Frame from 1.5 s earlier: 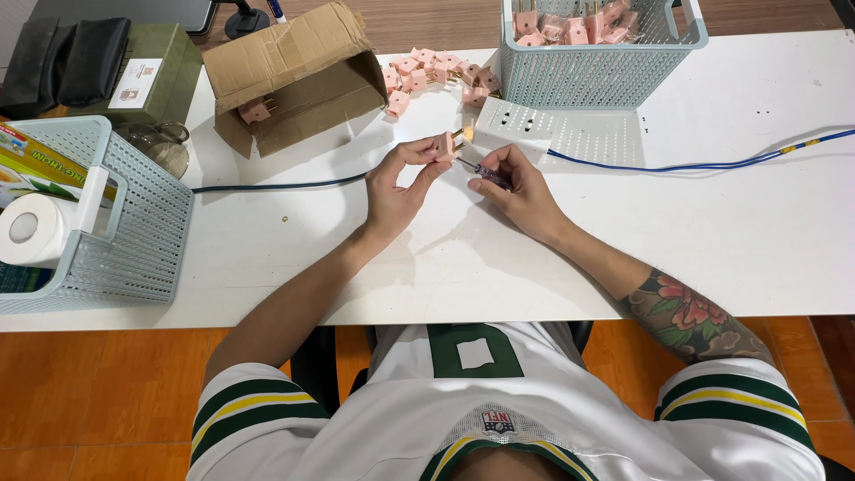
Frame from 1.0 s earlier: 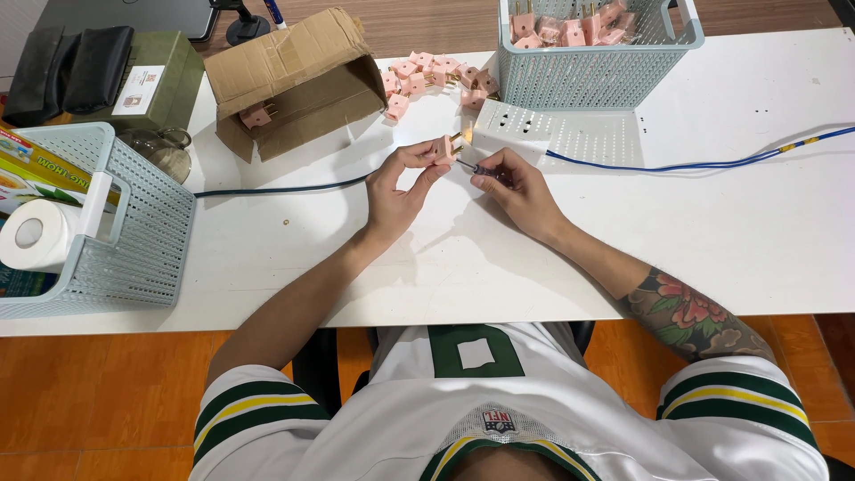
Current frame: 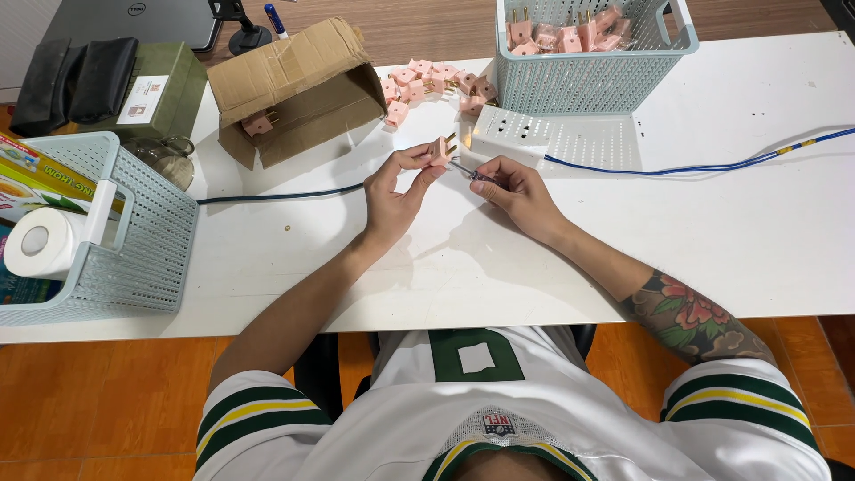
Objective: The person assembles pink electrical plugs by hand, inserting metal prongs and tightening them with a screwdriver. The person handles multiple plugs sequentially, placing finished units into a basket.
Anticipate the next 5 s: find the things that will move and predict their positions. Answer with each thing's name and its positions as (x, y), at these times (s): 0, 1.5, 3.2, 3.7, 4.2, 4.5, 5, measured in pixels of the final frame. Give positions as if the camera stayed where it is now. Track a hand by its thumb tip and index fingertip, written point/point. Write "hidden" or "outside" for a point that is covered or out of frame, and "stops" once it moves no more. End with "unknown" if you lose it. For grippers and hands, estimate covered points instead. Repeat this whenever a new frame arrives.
pink electrical plug: (440, 151) (460, 180) (458, 196) (459, 186) (450, 174) (381, 134) hidden
small clear-handled screwdriver: (478, 176) (489, 192) stops
left hand: (440, 168)/(431, 162) (460, 192)/(456, 161) outside (455, 189)/(472, 156) (444, 180)/(449, 160) (355, 170)/(342, 142) (340, 169)/(305, 158)
right hand: (472, 183)/(473, 180) (467, 198)/(466, 157) (460, 213)/(461, 183) (465, 203)/(465, 176) (459, 185)/(453, 161) (384, 139)/(380, 120) (283, 125)/(287, 122)

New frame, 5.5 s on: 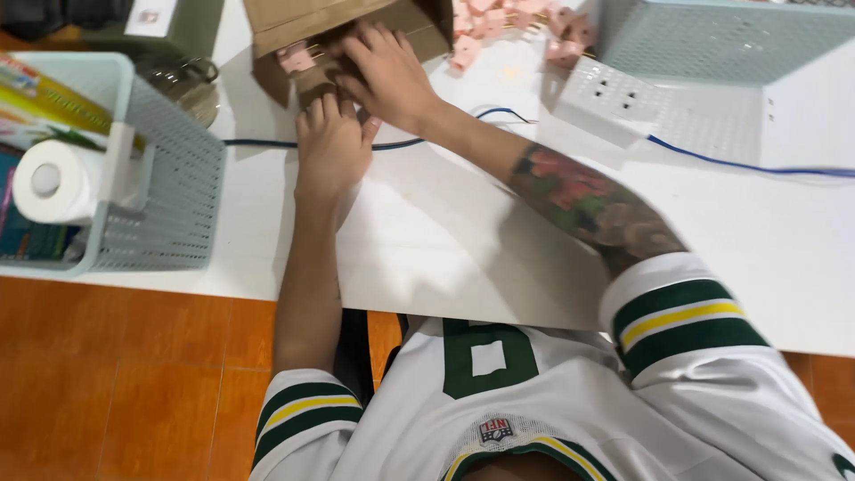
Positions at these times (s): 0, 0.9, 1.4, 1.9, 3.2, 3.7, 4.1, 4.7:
dark blue cable with stripped end: (385, 146) (377, 169) stops
left hand: (375, 119)/(346, 97) (527, 147)/(517, 157) (540, 166)/(529, 168) (540, 166)/(529, 169) (536, 156)/(524, 163) stops
right hand: (336, 76)/(336, 54) (561, 164)/(557, 140) (560, 162)/(561, 152) (560, 160)/(562, 157) (549, 164)/(548, 157) (548, 171)/(551, 161) (553, 166)/(556, 159) (557, 159)/(557, 156)

